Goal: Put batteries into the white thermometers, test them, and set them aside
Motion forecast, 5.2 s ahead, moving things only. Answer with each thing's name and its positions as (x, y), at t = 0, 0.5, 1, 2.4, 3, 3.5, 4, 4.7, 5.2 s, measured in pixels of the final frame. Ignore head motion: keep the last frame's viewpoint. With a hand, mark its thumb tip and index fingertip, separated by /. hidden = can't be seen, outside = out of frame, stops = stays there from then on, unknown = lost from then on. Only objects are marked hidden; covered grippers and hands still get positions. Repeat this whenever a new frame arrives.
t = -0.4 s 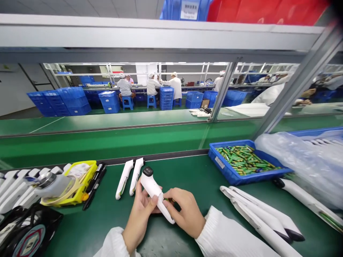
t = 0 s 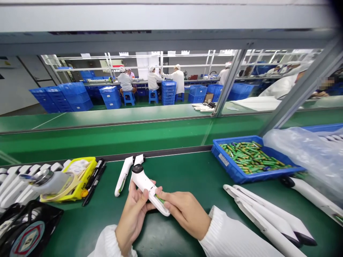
white thermometer: (149, 189) (156, 191) (152, 190) (147, 177) (148, 173) stops
white thermometer: (265, 216) (265, 216) (265, 216) (265, 216) (265, 216) (268, 247) (163, 194) (160, 189) (156, 185)
pair of green batteries: (161, 201) (168, 202) (171, 199) (145, 183) hidden hidden hidden hidden hidden
pair of green batteries: hidden hidden hidden hidden hidden (235, 156) (237, 152) (200, 175) (169, 194)
left hand: (148, 187)/(145, 174) (157, 194)/(149, 177) (153, 191)/(145, 175) (147, 185)/(147, 171) (200, 211)/(230, 208) (252, 240)/(249, 236) (160, 185)/(166, 185) (166, 193)/(150, 172) (159, 186)/(148, 171)
right hand: (163, 203)/(153, 196) (163, 204)/(160, 194) (180, 183)/(179, 189) (180, 197)/(167, 185) (228, 163)/(225, 156) (227, 155)/(226, 154) (238, 141)/(234, 144) (171, 199)/(170, 202) (180, 194)/(169, 176)

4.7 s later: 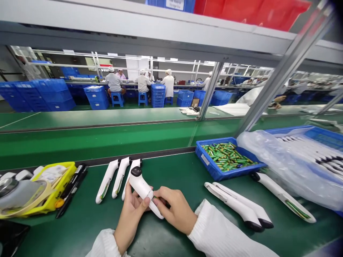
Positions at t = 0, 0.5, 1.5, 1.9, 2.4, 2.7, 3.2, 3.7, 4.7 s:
white thermometer: (145, 191) (141, 187) (145, 192) (148, 189) (147, 184) (144, 179) (143, 173) stops
white thermometer: (235, 206) (235, 206) (235, 206) (235, 206) (235, 206) (235, 206) (235, 206) (244, 221) (141, 197)
pair of green batteries: (183, 174) (153, 195) (155, 202) (154, 201) (144, 193) hidden hidden hidden hidden
left hand: (150, 195)/(136, 175) (144, 187)/(134, 174) (148, 194)/(136, 175) (154, 197)/(145, 175) (148, 191)/(145, 175) (143, 188)/(147, 182) (173, 202)/(185, 194) (227, 219)/(233, 211) (140, 191)/(139, 179)
right hand: (155, 201)/(154, 203) (164, 194)/(154, 178) (153, 209)/(162, 200) (152, 210)/(161, 203) (149, 209)/(153, 212) (182, 180)/(176, 183) (211, 163)/(207, 154) (215, 150)/(212, 151) (165, 179)/(166, 180)

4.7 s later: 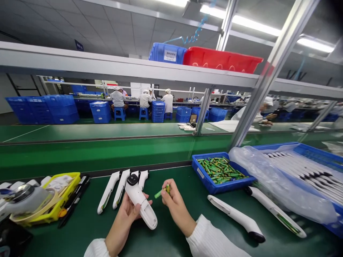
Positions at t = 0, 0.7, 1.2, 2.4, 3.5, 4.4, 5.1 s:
white thermometer: (141, 202) (142, 205) (145, 208) (140, 202) (144, 208) (151, 183) (151, 183)
white thermometer: (237, 217) (237, 217) (237, 217) (237, 217) (237, 217) (237, 217) (183, 217)
pair of green batteries: (162, 191) (158, 216) (160, 220) (161, 207) (140, 226) hidden hidden
left hand: (140, 198)/(139, 189) (143, 203)/(139, 194) (142, 205)/(144, 199) (143, 202)/(135, 191) (144, 205)/(143, 191) (203, 213)/(225, 212) (192, 223)/(187, 217)
right hand: (162, 189)/(163, 190) (153, 221)/(147, 213) (157, 222)/(148, 217) (164, 202)/(162, 204) (152, 214)/(155, 214) (205, 171)/(205, 169) (211, 162)/(209, 162)

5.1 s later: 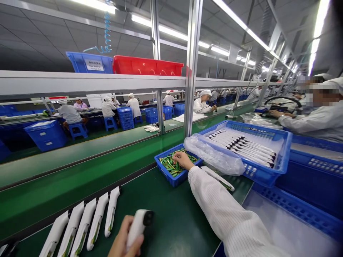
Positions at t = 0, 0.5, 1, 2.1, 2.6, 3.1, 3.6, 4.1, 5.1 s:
white thermometer: (137, 230) (96, 235) (97, 236) (80, 236) (84, 237) (102, 242) (127, 222) (122, 208) (120, 212)
white thermometer: (218, 178) (218, 178) (218, 178) (218, 178) (218, 178) (218, 178) (213, 176) (199, 183) (212, 183)
pair of green batteries: (175, 160) (149, 173) (115, 237) (101, 236) (101, 249) outside hidden hidden hidden
left hand: (152, 228)/(148, 224) (89, 230)/(96, 215) (95, 232)/(97, 220) (81, 233)/(80, 224) (83, 237)/(90, 218) (102, 241)/(103, 218) (125, 230)/(134, 219) (128, 221)/(131, 203) (109, 228)/(115, 220)
right hand: (171, 157)/(170, 157) (146, 166)/(148, 166) (102, 239)/(109, 236) (109, 231)/(111, 229) outside/(119, 244) (127, 212)/(123, 215) (219, 182)/(215, 177) (205, 182)/(191, 181) (115, 220)/(116, 218)

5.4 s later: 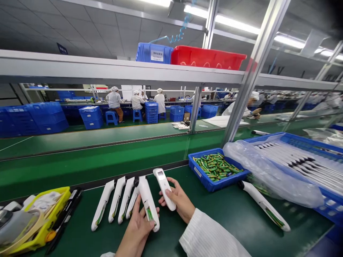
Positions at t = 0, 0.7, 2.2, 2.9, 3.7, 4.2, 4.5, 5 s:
white thermometer: (148, 203) (143, 220) (143, 212) (145, 212) (134, 213) (134, 213) (135, 213) (140, 215)
white thermometer: (165, 189) (167, 199) (158, 205) (160, 202) (148, 209) (148, 212) (148, 211) (154, 212)
left hand: (151, 214)/(142, 195) (147, 205)/(147, 200) (145, 212)/(133, 190) (145, 212)/(134, 191) (144, 211)/(124, 191) (145, 210)/(124, 191) (145, 210)/(124, 192) (150, 213)/(130, 192)
right hand: (164, 188)/(164, 182) (164, 191)/(165, 197) (159, 207)/(152, 195) (159, 205)/(154, 199) (147, 220)/(145, 222) (147, 227)/(143, 233) (143, 233)/(142, 239) (139, 241)/(151, 255)

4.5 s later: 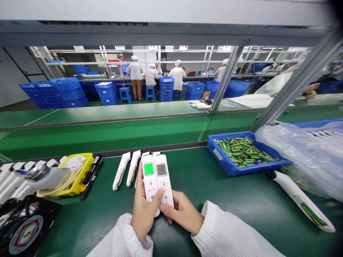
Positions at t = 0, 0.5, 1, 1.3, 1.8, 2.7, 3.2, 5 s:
white thermometer: (151, 184) (156, 187) (157, 187) (159, 187) (159, 187) (160, 187) (106, 189) hidden
white thermometer: (164, 185) (169, 187) (170, 187) (173, 187) (175, 187) (174, 188) (150, 204) hidden
left hand: (161, 184)/(140, 164) (166, 188)/(146, 165) (165, 188)/(147, 165) (157, 185)/(149, 166) (157, 187)/(150, 166) (158, 188)/(152, 167) (124, 185)/(116, 177) unknown
right hand: (159, 204)/(158, 206) (155, 209)/(166, 220) (156, 211)/(159, 213) (160, 206)/(157, 204) (162, 207)/(154, 193) (162, 206)/(154, 191) (158, 213)/(158, 207) unknown

